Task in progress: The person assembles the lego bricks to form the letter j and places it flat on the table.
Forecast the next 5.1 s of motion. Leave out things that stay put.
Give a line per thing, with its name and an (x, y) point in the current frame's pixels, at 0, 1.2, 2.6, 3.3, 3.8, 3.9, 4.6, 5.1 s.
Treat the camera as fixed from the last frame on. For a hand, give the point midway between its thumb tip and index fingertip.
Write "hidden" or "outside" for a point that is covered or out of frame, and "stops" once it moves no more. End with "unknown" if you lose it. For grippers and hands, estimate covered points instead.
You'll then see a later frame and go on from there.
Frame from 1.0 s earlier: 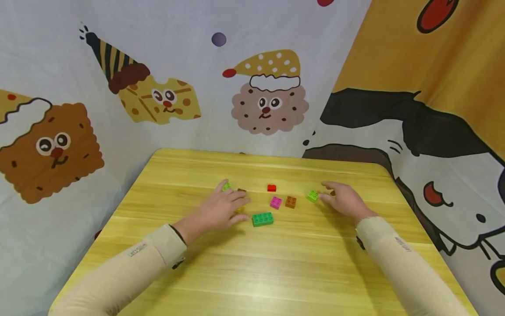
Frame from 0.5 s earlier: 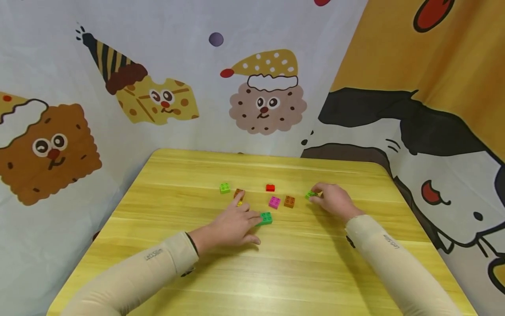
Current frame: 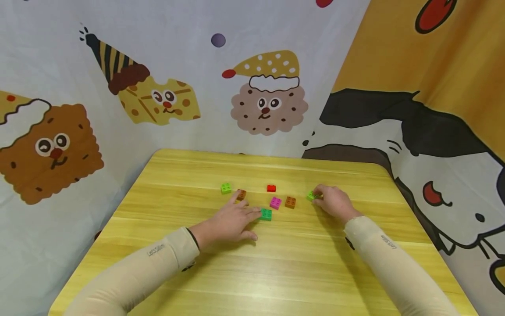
lime green square brick: (312, 196) (272, 214) (273, 213) (274, 209) (275, 204) stops
magenta square brick: (275, 203) (275, 203) (275, 203) (279, 194) stops
left hand: (261, 227) (261, 229) (261, 229) (263, 225) (266, 221) (265, 218) (240, 210) (245, 219)
right hand: (315, 198) (273, 215) (272, 211) (273, 202) stops

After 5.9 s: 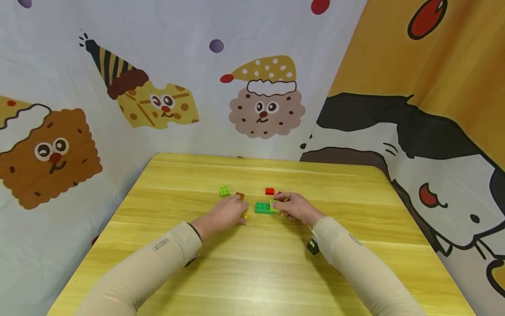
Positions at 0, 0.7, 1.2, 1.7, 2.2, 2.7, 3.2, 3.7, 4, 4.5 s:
yellow square brick: (245, 214) (245, 214) (251, 208) (254, 208) stops
left hand: (245, 222) (245, 223) (255, 211) (258, 211) (260, 213) (263, 212) stops
right hand: (273, 202) (271, 208) (271, 208) (271, 208) (270, 208) (272, 209) (273, 209) (289, 196) (292, 200) (287, 201)

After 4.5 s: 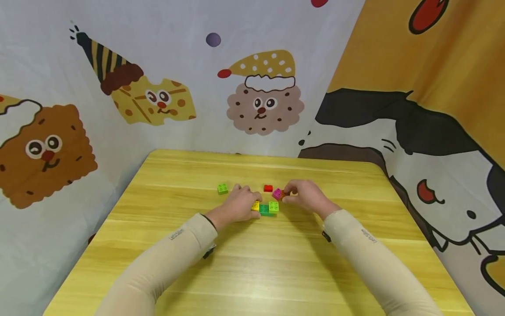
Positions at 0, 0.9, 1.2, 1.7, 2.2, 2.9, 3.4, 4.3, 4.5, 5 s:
brown square brick: (284, 196) (273, 203) stops
right hand: (285, 199) (277, 196) (277, 199) (275, 202) (274, 202) (275, 202) (275, 201) (276, 200) (278, 199) (286, 197)

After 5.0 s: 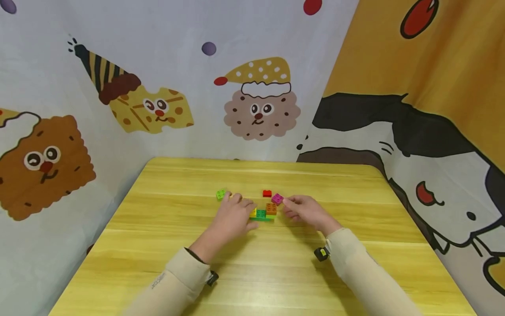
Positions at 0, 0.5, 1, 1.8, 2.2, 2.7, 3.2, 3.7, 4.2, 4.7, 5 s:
magenta square brick: (277, 199) (277, 199) (276, 198) (276, 194) (272, 203) (272, 204) (272, 206) (273, 205) (271, 208) stops
left hand: (259, 217) (258, 224) (259, 225) (259, 226) (259, 225) (260, 225) (259, 224) (270, 212) stops
right hand: (285, 202) (284, 198) (278, 203) (280, 198) (277, 205) (275, 206) (280, 195) (277, 205) (274, 204) (271, 206) (271, 207)

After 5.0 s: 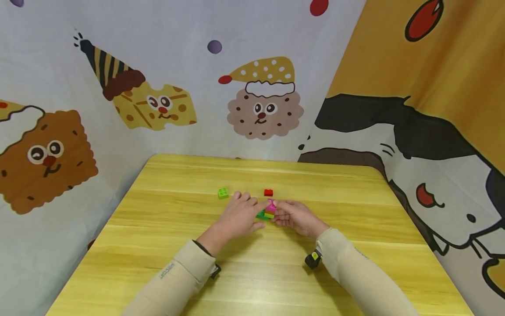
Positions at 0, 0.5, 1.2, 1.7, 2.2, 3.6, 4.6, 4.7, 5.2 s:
brown square brick: (238, 198) (238, 198) (238, 198) (238, 198) (238, 198) (270, 196) stops
left hand: (270, 214) (270, 215) (268, 212) (239, 197) (232, 196) (274, 200) stops
right hand: (273, 206) (274, 206) (279, 201) (286, 200) (280, 208) (275, 205) stops

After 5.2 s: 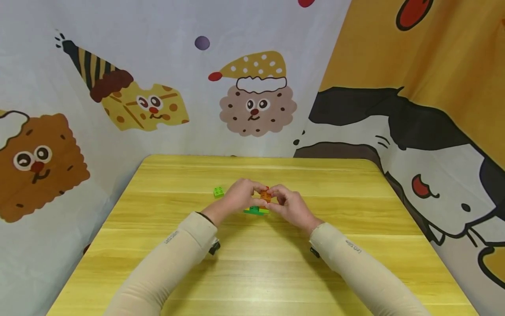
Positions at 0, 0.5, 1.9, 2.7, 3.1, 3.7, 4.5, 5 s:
lime green square brick: (219, 191) (219, 191) (219, 191) (219, 191) (218, 191) (241, 182) (268, 190) (267, 190)
left hand: (269, 197) (269, 197) (269, 199) (217, 190) (221, 192) (244, 183) (271, 189) (268, 191)

